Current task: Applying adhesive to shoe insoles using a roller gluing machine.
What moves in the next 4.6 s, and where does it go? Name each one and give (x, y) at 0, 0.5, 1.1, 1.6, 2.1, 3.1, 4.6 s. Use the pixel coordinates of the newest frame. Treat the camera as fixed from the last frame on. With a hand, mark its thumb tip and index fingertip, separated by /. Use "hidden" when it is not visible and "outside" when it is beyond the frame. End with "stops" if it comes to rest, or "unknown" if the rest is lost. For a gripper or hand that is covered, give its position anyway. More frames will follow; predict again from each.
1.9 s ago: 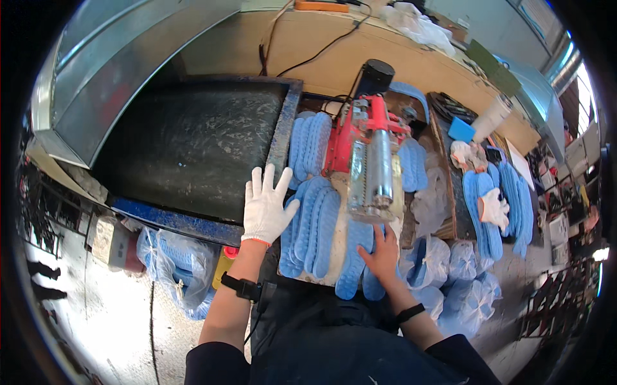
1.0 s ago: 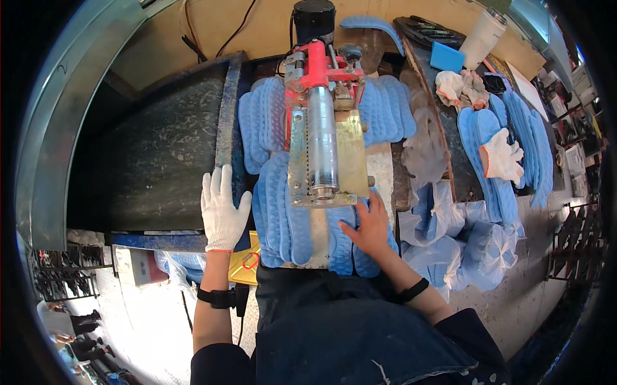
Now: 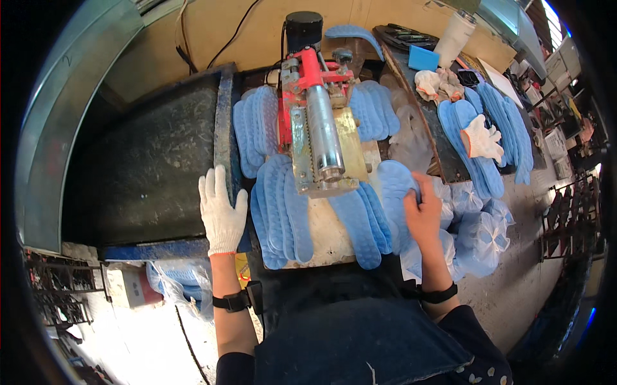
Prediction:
blue textured insole: (396, 202) (368, 207) (368, 207) (368, 207) (368, 207) (368, 207) (392, 207)
left hand: (239, 193)/(218, 167) (238, 201)/(223, 175) (232, 203)/(222, 176) (247, 196)/(235, 171) (242, 203)/(228, 178) (237, 199)/(225, 170) (239, 195)/(225, 177)
right hand: (406, 192)/(409, 176) (357, 131)/(358, 123) (326, 108)/(329, 97) (344, 85)/(346, 85) (311, 91)/(310, 88) (374, 125)/(372, 118) (408, 194)/(410, 167)

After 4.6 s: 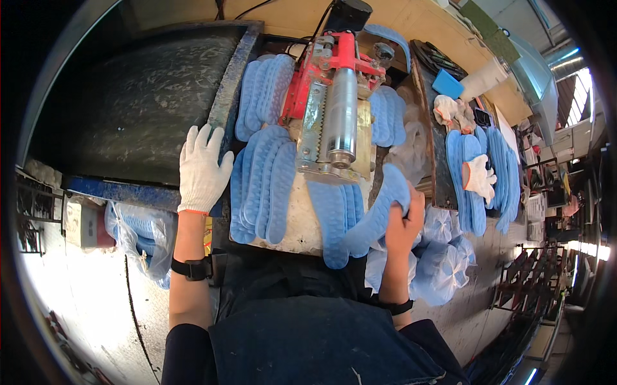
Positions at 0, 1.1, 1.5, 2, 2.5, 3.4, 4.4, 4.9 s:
blue textured insole: (381, 212) (365, 197) (361, 207) (386, 222) (364, 218) (329, 201) (336, 220) (366, 198)
left hand: (226, 153)/(218, 130) (225, 153)/(217, 129) (225, 152)/(218, 129) (227, 152)/(219, 129) (221, 146)/(198, 108) (216, 148)/(201, 110) (221, 152)/(210, 119) (219, 146)/(211, 133)
right hand: (399, 204)/(410, 179) (376, 202)/(371, 171) (373, 202)/(360, 176) (413, 201)/(412, 177) (388, 199)/(378, 187) (357, 200)/(345, 184) (350, 197)/(344, 187) (367, 198)/(373, 180)

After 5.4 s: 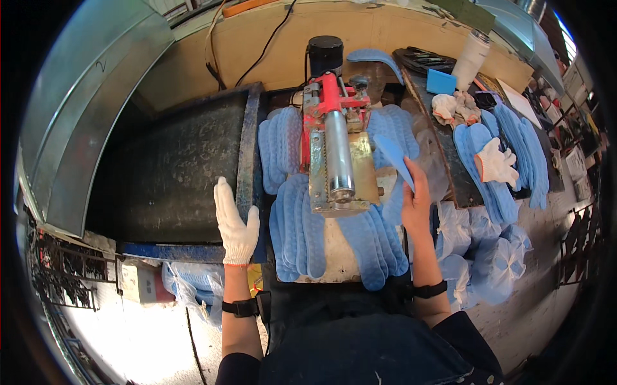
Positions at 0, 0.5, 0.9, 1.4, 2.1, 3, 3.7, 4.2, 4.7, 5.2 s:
blue textured insole: (398, 175) (403, 182) (356, 166) (309, 184) (243, 235) (185, 216) stops
blue textured insole: (364, 248) (364, 248) (364, 248) (364, 248) (364, 248) (371, 226) (391, 205) (352, 167) (299, 211) (217, 194)
left hand: (249, 210)/(226, 183) (250, 208)/(240, 188) (279, 175)/(266, 145) (285, 184)/(290, 162) (194, 225)/(222, 210) (187, 237)/(174, 233) (192, 228)/(172, 220) (270, 131)/(276, 107) (274, 191)/(292, 177) (187, 190)/(200, 178)
right hand: (407, 185)/(408, 162) (405, 190)/(411, 167) (389, 181)/(381, 157) (392, 212)/(394, 196) (339, 233)/(341, 218) (359, 231)/(365, 215) (390, 215)/(391, 201) (388, 188)/(381, 167) (360, 238)/(364, 215) (369, 239)/(370, 212)

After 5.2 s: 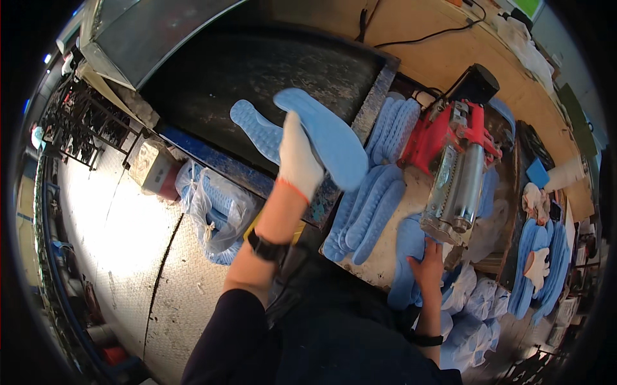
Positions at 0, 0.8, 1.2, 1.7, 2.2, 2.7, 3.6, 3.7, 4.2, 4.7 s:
blue textured insole: (325, 137) (275, 103) stops
blue textured insole: (406, 260) (405, 265) (416, 263) (487, 234) (507, 211) (417, 203) (292, 70) (297, 70) stops
left hand: (293, 112)/(314, 109) (329, 153)/(337, 145) (339, 173)/(328, 140) (340, 171)/(342, 156) (456, 152)/(446, 121) (391, 176)/(401, 170) (271, 57)/(279, 61) (281, 56)/(280, 58) (278, 94)/(279, 94) (277, 81)/(273, 72)
right hand: (409, 258)/(427, 237) (408, 258)/(420, 252) (421, 249)/(426, 244) (475, 233)/(487, 218) (471, 236)/(484, 221) (442, 243)/(438, 235) (375, 231)/(400, 207) (378, 232)/(403, 208) (374, 228)/(399, 205) (374, 226)/(401, 203)

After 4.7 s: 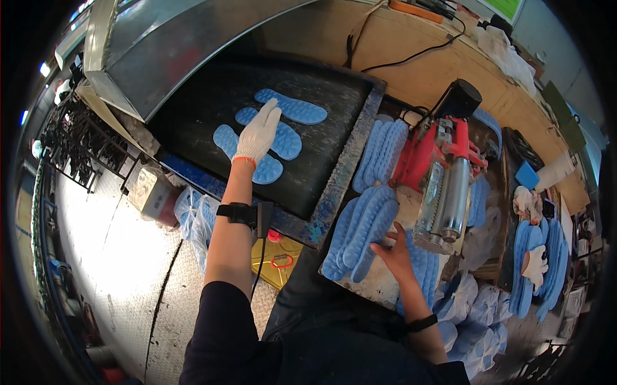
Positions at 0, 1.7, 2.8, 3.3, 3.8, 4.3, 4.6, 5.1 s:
blue textured insole: (374, 239) (396, 209) (288, 80) stops
blue textured insole: (415, 269) (415, 269) (415, 269) (412, 279) (420, 274) (427, 266) (468, 249) (476, 214)
left hand: (275, 111)/(271, 103) (386, 208)/(389, 196) (313, 86)/(325, 89) (335, 183)/(317, 158) (341, 189)/(334, 167) (343, 188)/(348, 188) (342, 189)/(346, 187) (434, 174)/(424, 138)
right hand: (372, 246)/(397, 222) (414, 264)/(425, 251) (414, 264)/(423, 251) (422, 251)/(429, 254) (425, 257)/(428, 251) (435, 255)/(443, 248) (471, 247)/(477, 233) (471, 246)/(482, 234)

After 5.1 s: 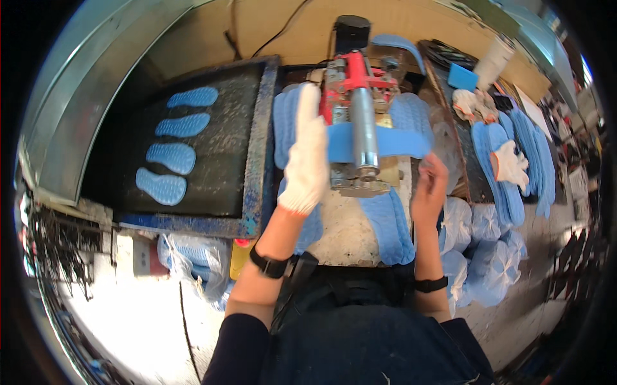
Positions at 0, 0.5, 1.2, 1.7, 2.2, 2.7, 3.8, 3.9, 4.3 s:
blue textured insole: (379, 141) (327, 169) (232, 167) (231, 173) stops
blue textured insole: (310, 229) (310, 212) (310, 198) (316, 196) (411, 158) (384, 139) (233, 135) (230, 137) (215, 140)
left hand: (318, 121)/(302, 91) (314, 163)/(321, 157) (209, 166)/(222, 159) (191, 182)/(189, 182) (237, 181)/(233, 161) (322, 130)/(326, 112) (200, 137)/(217, 134) (197, 131)/(214, 129) (277, 171)/(259, 135)
right hand: (423, 174)/(428, 156) (399, 193)/(397, 186) (318, 201)/(331, 172) (320, 197)/(326, 185) (418, 170)/(422, 150) (422, 176)/(424, 167) (382, 208)/(384, 195) (381, 208)/(384, 195) (382, 211)/(391, 194)

